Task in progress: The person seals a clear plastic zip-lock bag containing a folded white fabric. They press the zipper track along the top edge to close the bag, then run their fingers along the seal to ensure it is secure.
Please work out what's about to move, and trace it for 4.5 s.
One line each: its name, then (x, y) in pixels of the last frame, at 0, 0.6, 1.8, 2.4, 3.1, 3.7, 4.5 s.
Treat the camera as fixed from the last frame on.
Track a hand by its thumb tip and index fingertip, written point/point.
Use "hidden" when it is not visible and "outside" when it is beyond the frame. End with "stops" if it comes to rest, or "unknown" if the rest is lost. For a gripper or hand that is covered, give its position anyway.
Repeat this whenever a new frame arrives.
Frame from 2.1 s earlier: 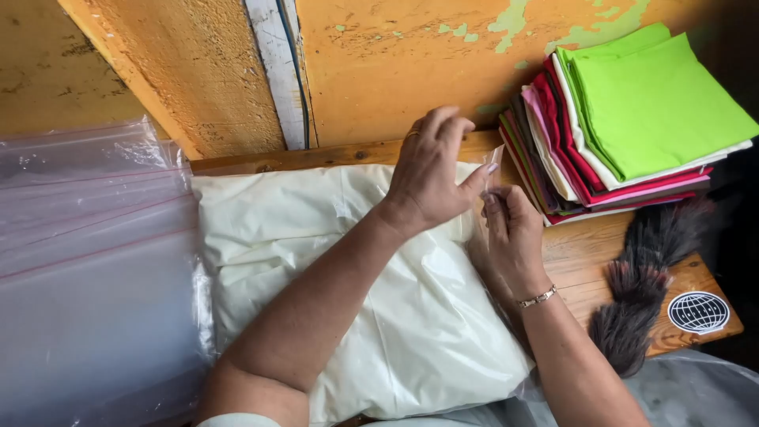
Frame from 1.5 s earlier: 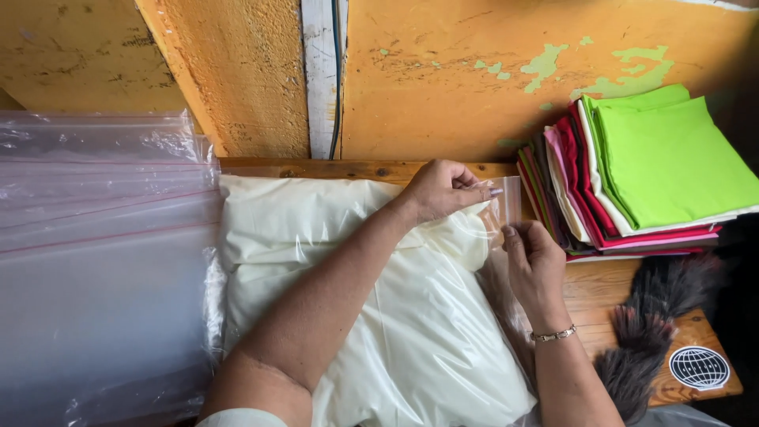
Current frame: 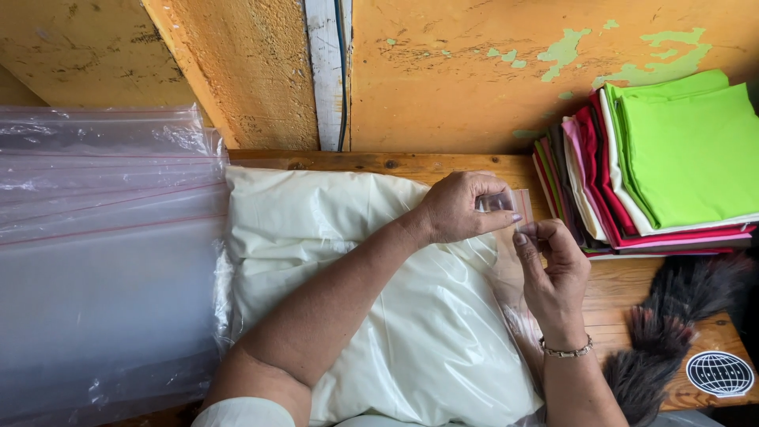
right hand: (519, 230)/(522, 234) (520, 232)/(524, 236) (519, 232)/(525, 239) (520, 226)/(524, 229) (520, 244)/(524, 238) (525, 251)/(527, 248) (523, 247)/(522, 252)

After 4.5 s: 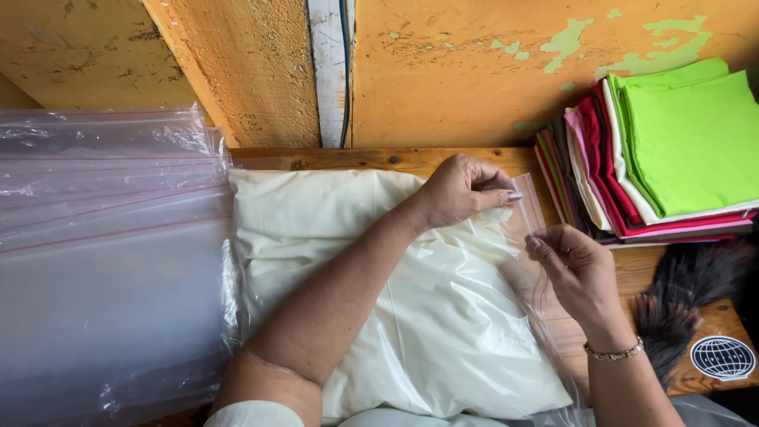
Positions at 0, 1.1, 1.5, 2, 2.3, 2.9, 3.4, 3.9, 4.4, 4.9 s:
clear zip-lock bag with folded white fabric: (394, 292) (393, 295) (393, 294) (391, 290) (392, 291) (390, 289) (377, 278) (376, 284) (373, 276) (378, 277)
left hand: (517, 198)/(518, 196) (523, 192)/(520, 189) (520, 185)/(517, 179) (518, 179)/(497, 186) (520, 201)/(504, 196) (508, 178)/(490, 175) (516, 314)/(503, 263) (520, 261)/(529, 225) (518, 235)/(515, 203) (517, 230)/(522, 196)
right hand: (528, 238)/(528, 243) (517, 197)/(517, 197) (512, 204)/(514, 207) (527, 218)/(526, 227) (515, 227)/(514, 233) (552, 305)/(549, 316) (549, 330)/(560, 314) (548, 333)/(550, 328) (544, 327)/(551, 310) (520, 253)/(517, 249)

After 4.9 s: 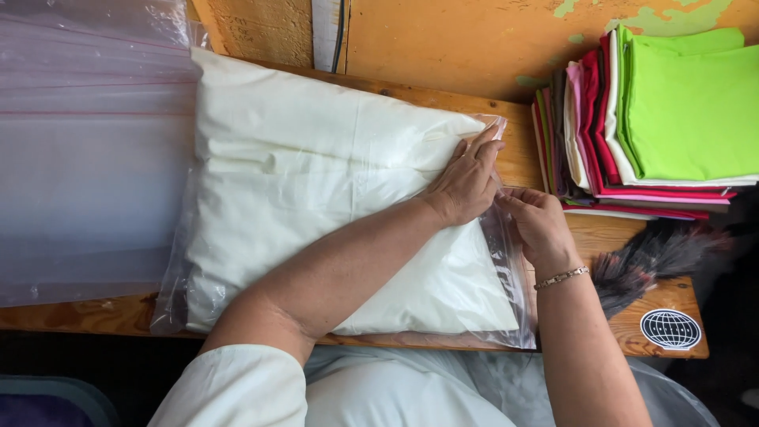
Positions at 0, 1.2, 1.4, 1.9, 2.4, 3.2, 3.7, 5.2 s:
clear zip-lock bag with folded white fabric: (350, 208) (352, 206) (352, 206) (355, 207) (359, 209) (367, 201) (376, 223) (377, 224)
left hand: (495, 177)/(506, 144) (501, 158)/(510, 153) (502, 157)/(510, 151) (503, 167)/(546, 170) (476, 132)/(484, 148) (498, 90)/(519, 95) (482, 123)/(485, 139) (494, 118)/(502, 129)
right hand: (493, 199)/(492, 196) (504, 183)/(507, 191) (507, 184)/(508, 189) (512, 200)/(504, 197) (510, 244)/(518, 266) (533, 322)/(534, 351) (600, 330)/(585, 299) (506, 167)/(526, 143)

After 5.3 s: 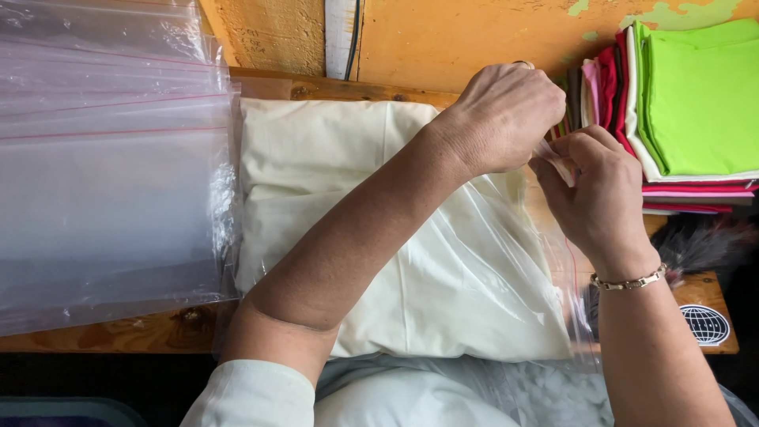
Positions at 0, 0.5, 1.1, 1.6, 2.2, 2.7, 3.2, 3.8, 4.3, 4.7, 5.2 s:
left hand: (521, 127)/(524, 134) (517, 124)/(525, 140) (510, 135)/(518, 144) (530, 147)/(545, 151) (527, 146)/(532, 161) (516, 149)/(528, 156) (519, 140)/(522, 156) (502, 136)/(516, 153) (508, 146)/(518, 160) (497, 146)/(515, 158) (503, 141)/(526, 147)
right hand: (536, 159)/(552, 162) (545, 152)/(552, 159) (539, 156)/(549, 162) (547, 171)/(552, 185) (551, 174)/(556, 184) (534, 187)/(558, 174) (543, 170)/(545, 185) (536, 170)/(543, 165) (536, 174)/(541, 179) (541, 218)/(555, 226) (556, 292)/(559, 276)

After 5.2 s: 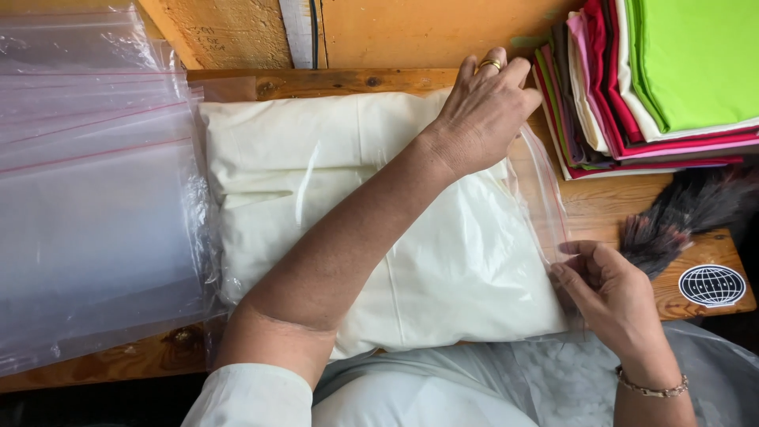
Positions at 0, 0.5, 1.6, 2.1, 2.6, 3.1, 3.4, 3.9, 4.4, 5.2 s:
clear zip-lock bag with folded white fabric: (382, 222) (380, 224) (307, 201) (314, 197) (320, 198) (317, 197) (311, 196) stops
left hand: (486, 115)/(512, 119) (406, 144)/(396, 112) (480, 153)/(476, 107) (462, 156)/(466, 119) (460, 152)/(462, 113) (457, 152)/(465, 121) (466, 169)/(464, 133) stops
right hand: (557, 269)/(559, 252) (542, 270)/(547, 229) (475, 238)/(490, 240) (486, 224)/(491, 239) (472, 136)/(458, 140) (467, 172)/(462, 176) (489, 253)/(481, 270) (513, 307)/(508, 315) (474, 333)/(487, 348) (490, 286)/(484, 291)

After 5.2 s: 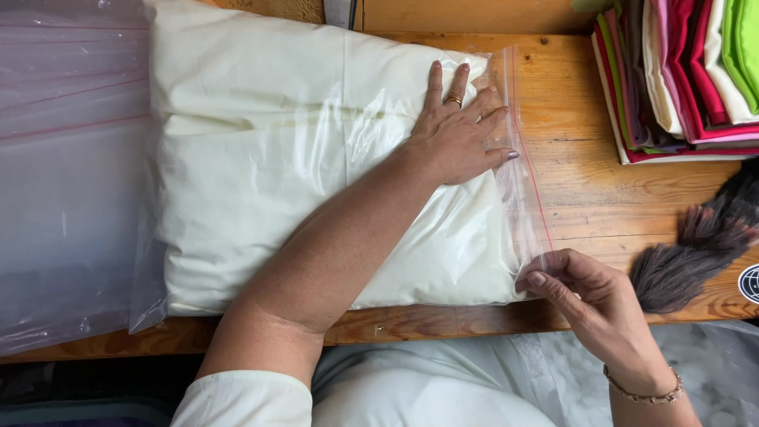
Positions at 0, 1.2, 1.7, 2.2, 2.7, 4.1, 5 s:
left hand: (517, 152)/(507, 106) (516, 157)/(508, 106) (525, 151)/(507, 106) (516, 167)/(506, 108) (522, 158)/(512, 105) (524, 149)/(516, 99) (524, 164)/(510, 105)
right hand: (536, 276)/(528, 281) (526, 291)/(522, 277) (520, 284)/(530, 293) (533, 295)/(540, 265) (511, 278)/(546, 294) (515, 295)/(539, 319) (515, 308)/(544, 322)

